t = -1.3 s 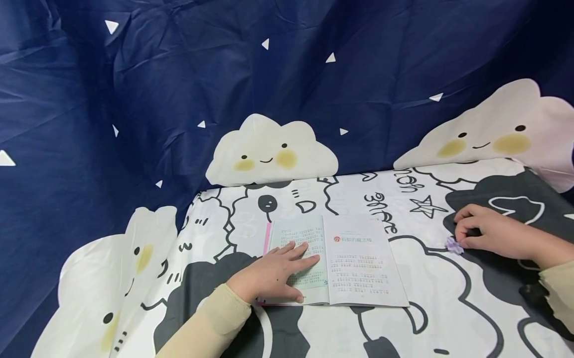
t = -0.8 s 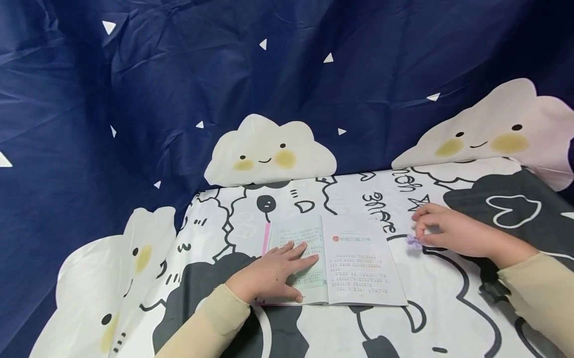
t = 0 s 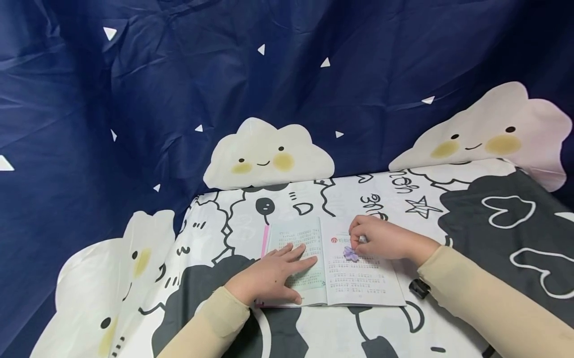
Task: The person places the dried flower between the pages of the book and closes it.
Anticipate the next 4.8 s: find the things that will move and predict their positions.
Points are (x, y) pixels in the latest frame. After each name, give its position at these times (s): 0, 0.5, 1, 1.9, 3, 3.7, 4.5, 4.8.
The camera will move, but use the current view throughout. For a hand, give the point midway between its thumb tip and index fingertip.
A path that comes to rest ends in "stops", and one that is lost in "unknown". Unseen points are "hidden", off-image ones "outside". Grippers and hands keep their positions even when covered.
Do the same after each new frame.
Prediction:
children's book with pink cover: (326, 262) (326, 262) (326, 262) (326, 262) (328, 260) (340, 257) (354, 259) (355, 258)
right hand: (364, 249) (361, 249) (364, 245) (376, 249) (377, 249) (378, 249) (355, 209) (354, 215)

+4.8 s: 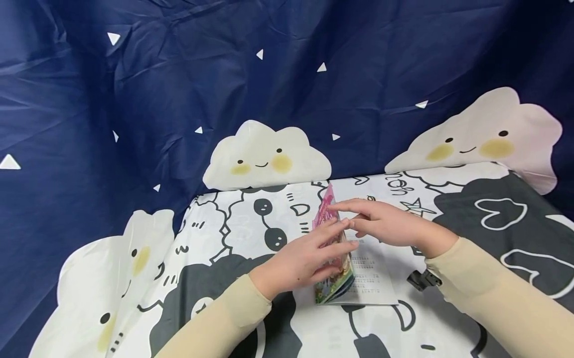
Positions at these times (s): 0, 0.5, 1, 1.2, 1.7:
left hand: (353, 259) (352, 272) (342, 280) (339, 279) (331, 278)
right hand: (347, 215) (364, 225) (380, 254) (381, 260) (379, 267)

